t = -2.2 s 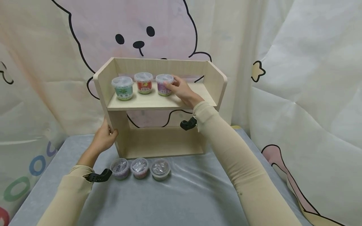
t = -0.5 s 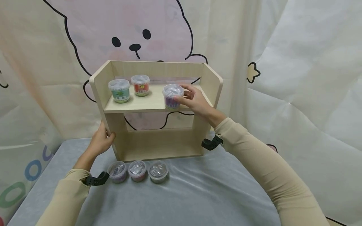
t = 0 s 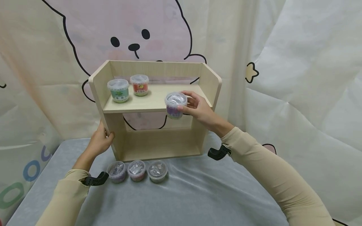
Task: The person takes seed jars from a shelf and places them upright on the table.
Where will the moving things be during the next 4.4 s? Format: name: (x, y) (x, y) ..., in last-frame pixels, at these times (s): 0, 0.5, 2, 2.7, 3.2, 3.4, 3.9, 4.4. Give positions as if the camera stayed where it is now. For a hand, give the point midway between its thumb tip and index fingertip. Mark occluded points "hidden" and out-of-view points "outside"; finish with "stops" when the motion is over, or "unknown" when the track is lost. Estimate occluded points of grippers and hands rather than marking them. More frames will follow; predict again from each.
seed jar with purple label: (175, 105) (179, 119) (180, 161) (176, 167) stops
right hand: (179, 99) (183, 115) (184, 160) (180, 167) (181, 164) (182, 158) (179, 139) (171, 120)

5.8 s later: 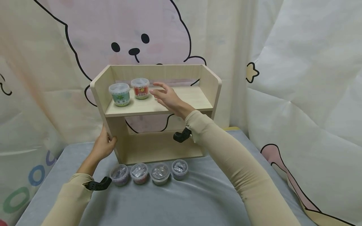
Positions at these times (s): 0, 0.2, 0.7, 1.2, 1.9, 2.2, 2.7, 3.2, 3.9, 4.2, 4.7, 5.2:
seed jar with red label: (141, 89) (141, 89) (140, 89) (139, 90) (145, 89) (146, 88) (145, 91) (155, 93) (168, 99) (172, 103) (180, 112) (187, 120)
right hand: (154, 86) (151, 84) (147, 82) (145, 80) (148, 81) (149, 81) (149, 82) (158, 86) (171, 93) (177, 96) (184, 106) (191, 116)

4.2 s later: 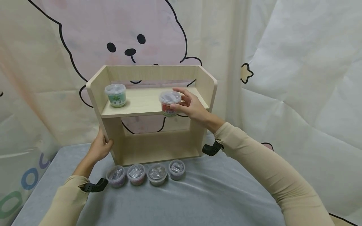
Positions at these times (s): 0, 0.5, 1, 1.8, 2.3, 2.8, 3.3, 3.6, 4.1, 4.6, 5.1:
seed jar with red label: (170, 104) (177, 112) (184, 121) (191, 135) (193, 145) (193, 157) (193, 164) stops
right hand: (174, 97) (182, 106) (188, 116) (195, 133) (198, 144) (197, 157) (198, 164) (198, 165) (198, 165) (199, 154) (190, 141)

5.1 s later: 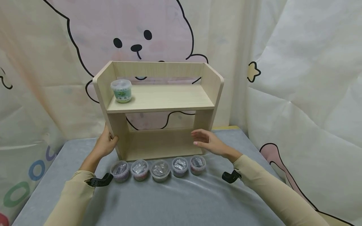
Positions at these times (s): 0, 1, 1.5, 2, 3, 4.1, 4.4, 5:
right hand: (195, 139) (172, 126) (158, 114) (145, 102) (131, 82) (125, 82) (122, 85) (123, 86)

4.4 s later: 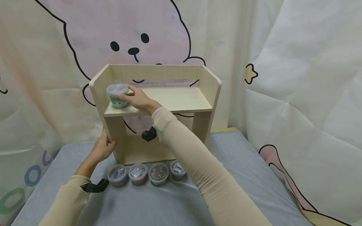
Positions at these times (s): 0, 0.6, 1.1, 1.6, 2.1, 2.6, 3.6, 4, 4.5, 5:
seed jar with green label: (118, 95) (118, 97) (120, 96) (124, 99) (130, 102) (146, 108) (172, 130) (181, 137) (193, 141) (201, 146)
right hand: (119, 88) (120, 89) (122, 88) (126, 92) (134, 95) (150, 102) (176, 126) (185, 134) (197, 139) (205, 143)

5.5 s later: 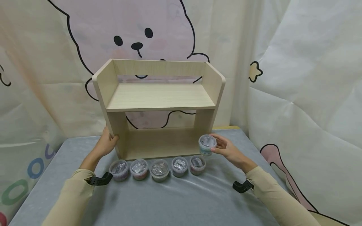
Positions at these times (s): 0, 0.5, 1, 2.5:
seed jar with green label: (207, 145) (211, 147) (212, 154) (212, 158)
right hand: (213, 142) (218, 145) (218, 153) (222, 148)

